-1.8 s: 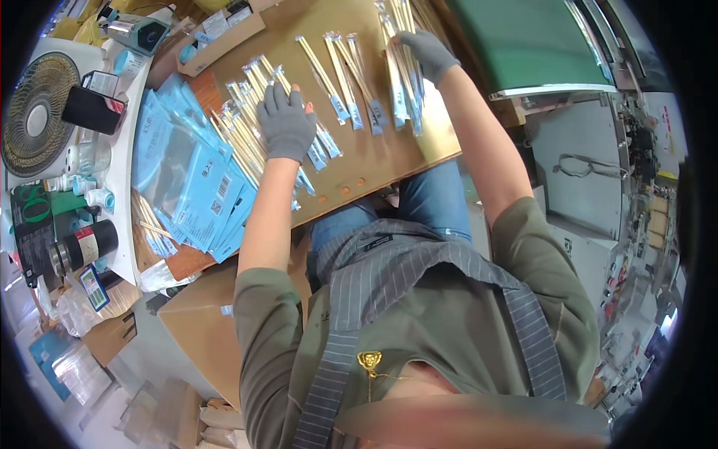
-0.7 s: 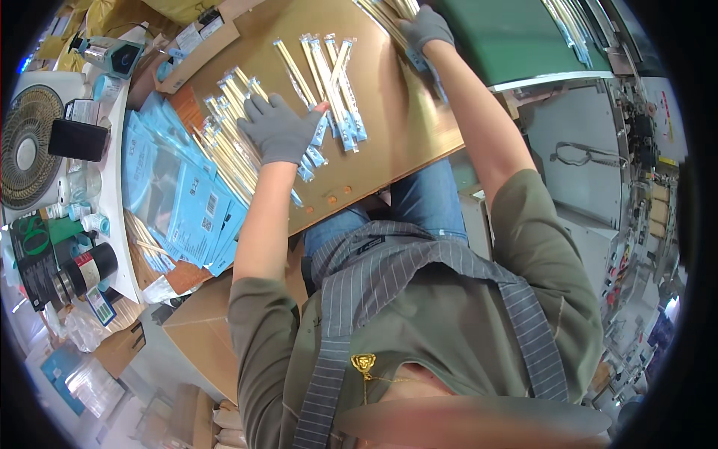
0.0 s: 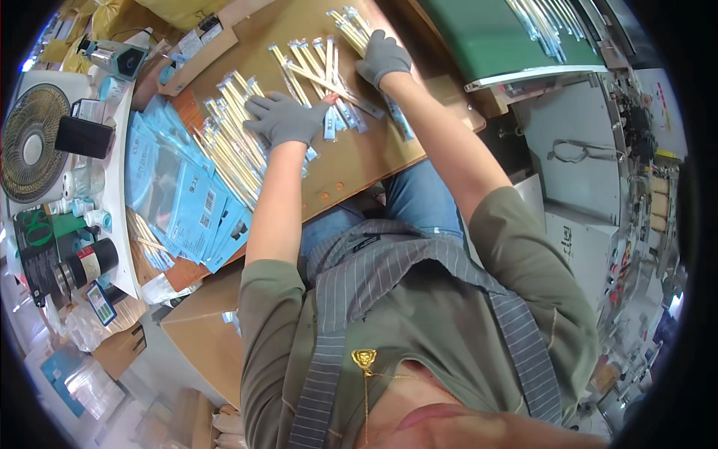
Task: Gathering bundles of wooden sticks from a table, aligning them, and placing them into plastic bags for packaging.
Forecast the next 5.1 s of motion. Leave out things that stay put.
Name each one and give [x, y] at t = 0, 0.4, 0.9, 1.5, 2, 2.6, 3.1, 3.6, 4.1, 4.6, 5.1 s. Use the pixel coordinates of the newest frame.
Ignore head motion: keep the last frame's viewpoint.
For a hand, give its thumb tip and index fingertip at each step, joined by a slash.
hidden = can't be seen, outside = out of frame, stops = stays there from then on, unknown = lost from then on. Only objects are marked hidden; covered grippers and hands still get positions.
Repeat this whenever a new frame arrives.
small bunch of wrapped wooden sticks: [372, 67] [368, 72] [367, 73] [354, 81] [345, 94] [354, 90] [352, 92] [350, 88] [359, 90] [355, 92] [326, 113]
left hand: [331, 100]/[265, 96] [341, 86]/[285, 75] [325, 87]/[305, 87] [308, 103]/[297, 102] [272, 114]/[265, 117] [286, 115]/[273, 104] [318, 105]/[313, 88] [283, 125]/[275, 118] [281, 126]/[273, 120] [280, 125]/[273, 118] [299, 117]/[295, 99]
right hand: [362, 60]/[379, 42] [357, 70]/[372, 49] [356, 67]/[373, 49] [339, 75]/[354, 58] [332, 79]/[335, 73] [336, 79]/[338, 80] [334, 81]/[337, 80] [329, 76]/[336, 73] [338, 81]/[347, 78] [329, 82]/[335, 82] [305, 95]/[310, 95]

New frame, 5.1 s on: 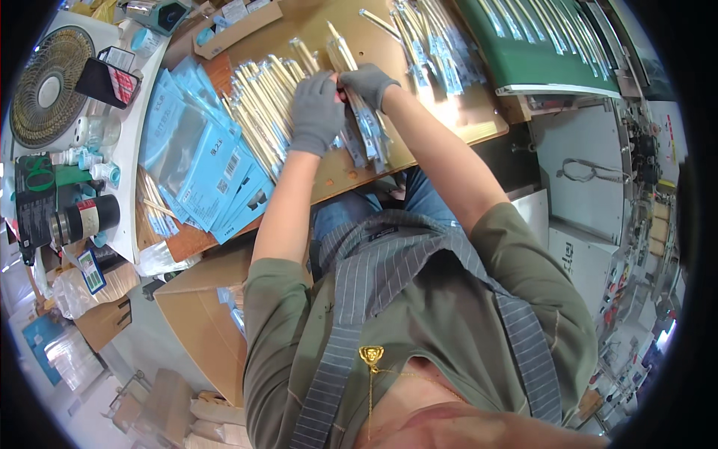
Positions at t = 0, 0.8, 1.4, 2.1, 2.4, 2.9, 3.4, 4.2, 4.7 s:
bundle of wrapped wooden sticks: [264, 112] [264, 112] [264, 112] [264, 112] [264, 112] [264, 112] [291, 106] [304, 116] [246, 59]
small bunch of wrapped wooden sticks: [359, 99] [383, 85] [375, 79] [380, 89] [396, 86] [392, 83] [360, 88] hidden hidden
left hand: [335, 96]/[333, 78] [315, 113]/[313, 99] [330, 109]/[328, 93] [327, 123]/[324, 111] [328, 121]/[325, 110] [326, 123]/[322, 111] [286, 101]/[247, 108] [286, 99]/[276, 114] [282, 91]/[261, 69]
right hand: [342, 78]/[345, 80] [361, 64]/[371, 69] [359, 63]/[359, 60] [357, 64]/[365, 66] [369, 63]/[373, 72] [361, 54]/[366, 58] [333, 63]/[358, 52] [290, 97]/[309, 92] [272, 86]/[262, 30]

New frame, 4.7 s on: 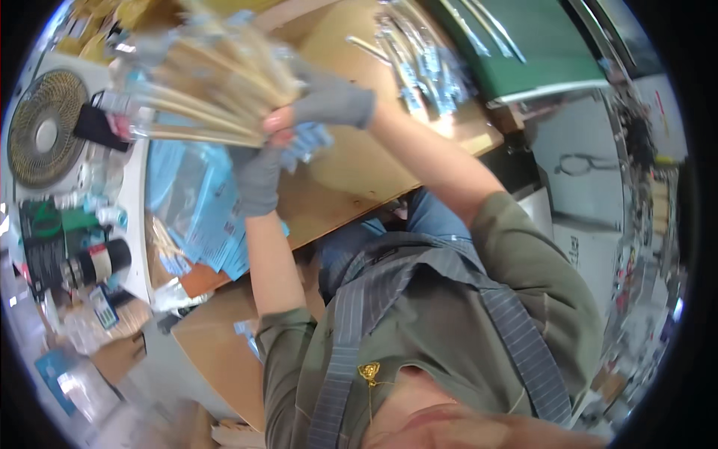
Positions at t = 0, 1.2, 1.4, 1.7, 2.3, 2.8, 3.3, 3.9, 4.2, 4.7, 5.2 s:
bundle of wrapped wooden sticks: [241, 99] [366, 277] [368, 275] [364, 257] [397, 257] [274, 104] [273, 129] stops
blue and clear plastic bag: [193, 191] [194, 197] [188, 194] [260, 182] [320, 194] [275, 108] [282, 128] [273, 133] stops
bundle of wrapped wooden sticks: [417, 62] [417, 62] [417, 62] [417, 62] [417, 62] [417, 62] [406, 60] [344, 98] [372, 56] [381, 109] [393, 245]
left hand: [281, 130]/[257, 108] [208, 231]/[208, 232] [195, 219]/[196, 222] [317, 192]/[316, 188] [370, 259]/[370, 247] [240, 141]/[244, 128] [337, 98]/[319, 91] [343, 67]/[341, 81] [387, 95]/[372, 63] [396, 150]/[390, 109] [339, 226]/[336, 210]
right hand: [272, 131]/[255, 69] [341, 210]/[334, 213] [333, 218]/[313, 213] [310, 214]/[288, 199] [395, 237]/[370, 238] [334, 105]/[333, 92] [402, 44]/[425, 31] [345, 68]/[338, 79] [387, 81]/[364, 40] [386, 156]/[384, 52] [362, 195]/[350, 199]

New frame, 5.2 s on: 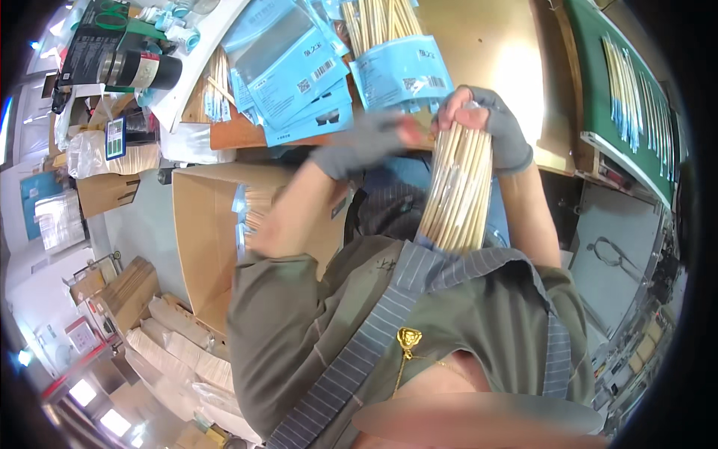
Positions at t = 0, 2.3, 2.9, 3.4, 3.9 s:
bundle of wrapped wooden sticks: [387, 34] [387, 34] [387, 34] [359, 31] [396, 57]
blue and clear plastic bag: [393, 47] [393, 47] [393, 47] [354, 23] [391, 45]
bundle of wrapped wooden sticks: [458, 182] [446, 207] [516, 68] [543, 75] [495, 120]
blue and clear plastic bag: [283, 58] [418, 114] [532, 70] [562, 85] [496, 131]
left hand: [411, 142]/[412, 130] [471, 198]/[489, 179] [411, 63]/[399, 33] outside outside
right hand: [462, 115]/[445, 114] [499, 200]/[507, 189] [643, 109]/[636, 101] unknown

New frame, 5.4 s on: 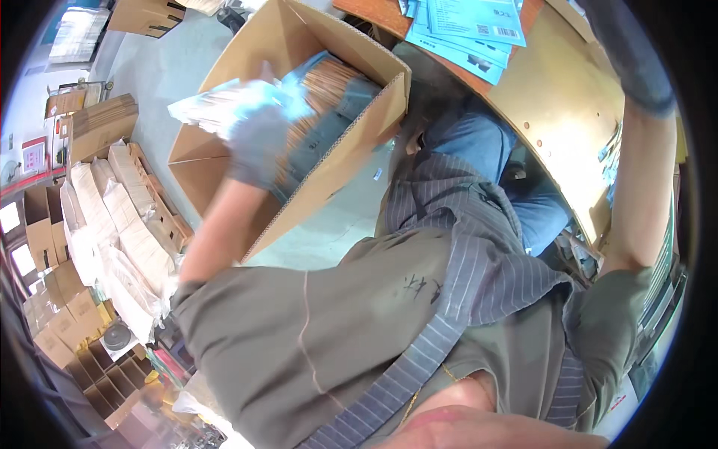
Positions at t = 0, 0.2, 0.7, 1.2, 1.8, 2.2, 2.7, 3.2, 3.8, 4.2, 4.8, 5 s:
bundle of wrapped wooden sticks: [241, 107] [290, 148] [294, 116] [349, 101] stops
blue and clear plastic bag: [241, 107] [290, 148] [294, 113] [349, 96] stops
bundle of wrapped wooden sticks: [611, 157] [611, 157] [611, 157] [611, 157] [611, 157] [611, 157] [614, 152] [595, 127] [625, 123] [575, 187] stops
blue and clear plastic bag: [471, 17] [471, 17] [471, 17] [471, 17] [471, 17] [471, 17] [471, 17] [471, 17] [471, 17] [471, 17] outside outside
left hand: [274, 109]/[267, 104] [324, 163]/[318, 161] [336, 154]/[337, 134] [291, 130]/[292, 122] [575, 115]/[576, 98] [593, 129]/[591, 112] [617, 132]/[601, 112] [610, 102]/[600, 112] [607, 138]/[620, 106] [575, 153]/[574, 156] [464, 17]/[450, 14] [488, 18]/[475, 20]

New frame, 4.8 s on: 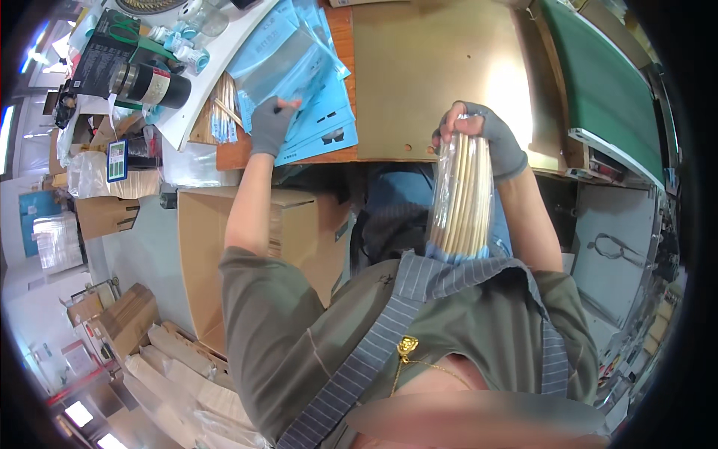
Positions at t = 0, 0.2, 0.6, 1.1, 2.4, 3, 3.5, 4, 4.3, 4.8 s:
bundle of wrapped wooden sticks: [462, 191] [459, 191] [454, 191] [456, 199] [428, 94] [330, 251] [234, 270] [253, 255] hidden hidden
blue and clear plastic bag: [280, 67] [285, 59] [390, 85] [411, 64] [423, 83] [330, 250] [233, 269] [246, 252] hidden hidden
left hand: [295, 104]/[286, 109] [308, 88]/[304, 96] [423, 113]/[426, 115] [460, 136]/[460, 129] [407, 9]/[384, 6] [242, 117]/[272, 101] [217, 262]/[229, 252] [213, 208]/[209, 199] [346, 88]/[343, 74] [428, 63]/[405, 41]
right hand: [464, 121]/[453, 128] [454, 121]/[436, 119] [443, 123]/[416, 108] [455, 128]/[443, 127] [466, 51]/[476, 34] [280, 199]/[258, 200] [293, 150]/[274, 135] [444, 149]/[442, 141] [468, 156]/[490, 133] [442, 170]/[463, 130]

